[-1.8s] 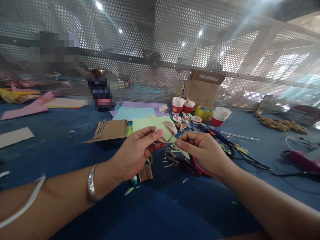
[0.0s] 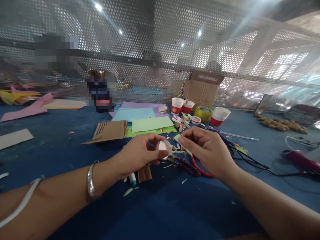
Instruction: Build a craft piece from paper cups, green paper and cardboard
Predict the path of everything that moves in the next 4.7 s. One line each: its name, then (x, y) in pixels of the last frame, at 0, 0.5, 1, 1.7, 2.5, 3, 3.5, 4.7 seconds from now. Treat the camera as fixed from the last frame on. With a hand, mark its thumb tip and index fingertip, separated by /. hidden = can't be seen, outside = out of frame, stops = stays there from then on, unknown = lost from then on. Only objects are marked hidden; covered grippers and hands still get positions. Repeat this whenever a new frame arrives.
green paper figure with cardboard tab: (179, 140) (171, 138) (167, 136) (165, 135) (160, 124) (163, 134) (166, 140) (168, 142)
cut paper cup bottom: (165, 149) (156, 157) stops
red-handled scissors: (193, 163) (193, 163) (193, 163) (194, 163) (196, 163) (194, 153) (192, 153) (191, 155)
left hand: (173, 151)/(168, 142) (171, 138)/(170, 144) (164, 133)/(171, 137) (166, 139)/(166, 132) (159, 131)/(154, 130) (166, 137)/(162, 138) (172, 142)/(171, 140) (173, 144)/(172, 144)
right hand: (178, 139)/(179, 144) (174, 145)/(174, 149) (169, 154)/(167, 157) (171, 157)/(170, 159) (186, 155)/(188, 156) (177, 142)/(181, 140) (176, 144)/(189, 154) (178, 144)/(190, 157)

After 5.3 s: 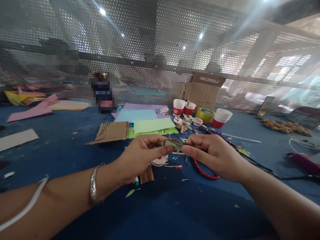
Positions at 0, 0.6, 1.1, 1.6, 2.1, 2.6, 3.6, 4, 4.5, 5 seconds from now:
green paper figure with cardboard tab: (171, 145) (172, 146) (172, 147) (174, 147) (166, 138) (167, 137) (173, 144) (172, 144) (172, 146) (169, 145)
cut paper cup bottom: (159, 160) (159, 160) (159, 160) (159, 160) (159, 160) (159, 160) (161, 155) (163, 150) (167, 151) (170, 149)
red-handled scissors: (194, 157) (194, 158) (193, 159) (197, 159) (190, 159) (195, 166) stops
left hand: (176, 147)/(176, 148) (177, 150)/(177, 148) (176, 150)/(177, 147) (176, 148)/(173, 150) (168, 137)/(165, 141) (169, 137)/(162, 140) (161, 146)/(160, 149) (169, 138)/(165, 140) (165, 141)/(173, 141) (180, 150)/(178, 142)
right hand: (181, 148)/(196, 158) (180, 148)/(193, 159) (180, 146)/(197, 158) (183, 137)/(200, 150) (181, 159)/(191, 164) (179, 153)/(180, 152) (176, 148)/(174, 143) (174, 150)/(174, 146) (175, 147)/(175, 145) (177, 147)/(176, 142)

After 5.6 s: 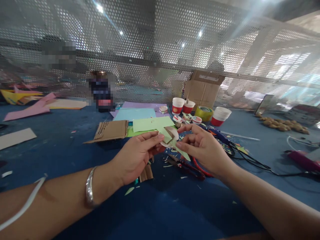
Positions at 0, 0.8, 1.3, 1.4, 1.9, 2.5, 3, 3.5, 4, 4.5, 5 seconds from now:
green paper figure with cardboard tab: (170, 138) (169, 137) (169, 137) (168, 137) (151, 123) (137, 115) (135, 111) (150, 123) stops
cut paper cup bottom: (170, 137) (168, 136) (168, 136) (167, 135) (151, 121) (137, 112) (134, 107) (149, 119) stops
cut paper cup bottom: hidden hidden hidden hidden (133, 149) (133, 149) (124, 148) (141, 133) (144, 125) (149, 124) (152, 125)
left hand: (166, 135)/(169, 132) (168, 135)/(168, 133) (168, 135)/(168, 134) (167, 135)/(167, 134) (150, 120)/(148, 123) (139, 112)/(133, 116) (137, 108)/(130, 112) (151, 121)/(148, 124) (151, 123)/(145, 127) (153, 125)/(148, 128) (156, 124)/(150, 129)
right hand: (174, 142)/(177, 134) (174, 144)/(177, 134) (174, 144)/(176, 134) (174, 144)/(176, 134) (164, 166)/(162, 155) (136, 160)/(135, 154) (136, 155)/(135, 156) (159, 145)/(162, 143) (161, 141)/(165, 130) (154, 141)/(164, 129) (158, 140)/(167, 129)

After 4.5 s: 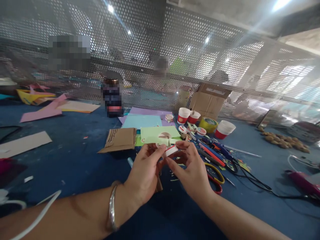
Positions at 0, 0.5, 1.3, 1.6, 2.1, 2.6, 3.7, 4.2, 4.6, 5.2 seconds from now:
green paper figure with cardboard tab: (164, 141) (165, 141) (172, 147) (172, 147) (173, 147) (172, 148) (171, 157) (173, 158) (173, 159) (175, 162)
cut paper cup bottom: (164, 139) (164, 139) (171, 151) (172, 153) (171, 154) (172, 154) (172, 159) (174, 154) (175, 155) (176, 158)
cut paper cup bottom: (171, 151) (172, 150) (179, 148) (179, 150) (180, 150) (179, 150) (177, 151) (181, 147) stops
left hand: (169, 144)/(162, 145) (171, 143)/(164, 145) (175, 148)/(176, 152) (177, 152)/(179, 152) (177, 154)/(180, 152) (177, 154)/(181, 150) (174, 155)/(176, 149) (183, 166)/(181, 149) (181, 161)/(180, 150) (180, 157)/(183, 153)
right hand: (167, 158)/(176, 146) (170, 157)/(178, 146) (181, 161)/(180, 144) (182, 164)/(179, 146) (182, 165)/(178, 146) (183, 164)/(179, 147) (181, 164)/(179, 146) (185, 158)/(183, 144) (188, 155)/(186, 142) (185, 159)/(183, 145)

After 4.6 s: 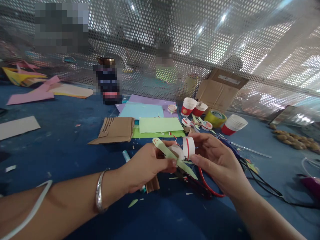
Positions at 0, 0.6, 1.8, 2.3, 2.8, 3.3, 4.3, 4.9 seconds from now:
green paper figure with cardboard tab: (173, 157) (175, 161) (172, 148) (173, 146) (174, 151) (176, 151) (178, 153) (177, 148)
cut paper cup bottom: (189, 148) (187, 151) (181, 157) stops
left hand: (182, 161)/(182, 147) (181, 157)/(186, 151) (182, 155)/(186, 144) (186, 157)/(185, 149) (184, 152)/(182, 146) (183, 150)/(182, 147) (185, 156)/(180, 149) (186, 157)/(185, 148)
right hand: (192, 156)/(190, 139) (188, 159)/(186, 142) (185, 169)/(177, 146) (185, 165)/(178, 144) (182, 166)/(177, 144) (184, 165)/(178, 143) (187, 167)/(179, 146) (187, 166)/(179, 144)

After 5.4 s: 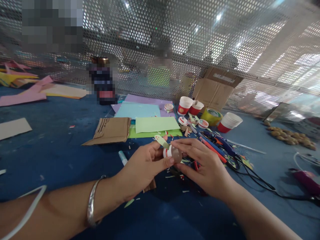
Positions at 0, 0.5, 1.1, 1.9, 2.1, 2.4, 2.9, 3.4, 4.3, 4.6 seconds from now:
green paper figure with cardboard tab: (166, 146) (164, 145) (169, 146) (161, 136) (161, 136) (162, 138) (161, 137) (160, 136) (160, 138) (162, 138)
cut paper cup bottom: (166, 155) (165, 153) (171, 153) (169, 141) (168, 141) (165, 137) (167, 140) (167, 140) (164, 140) (163, 135)
cut paper cup bottom: (174, 155) (172, 155) (173, 158) (169, 147) (169, 147) (165, 143) (166, 145) (167, 146) (164, 144) (162, 139)
left hand: (181, 160)/(179, 145) (177, 157)/(175, 139) (178, 161)/(177, 148) (174, 146)/(171, 143) (173, 145)/(172, 143) (171, 142)/(168, 143) (173, 145)/(173, 141) (174, 144)/(175, 142) (171, 142)/(171, 140) (165, 137)/(164, 132)
right hand: (178, 163)/(171, 145) (176, 163)/(170, 146) (178, 154)/(176, 148) (178, 155)/(178, 159) (178, 155)/(178, 160) (177, 154)/(178, 159) (176, 154)/(177, 160) (176, 155)/(176, 161) (176, 155)/(178, 162) (181, 149)/(181, 157)

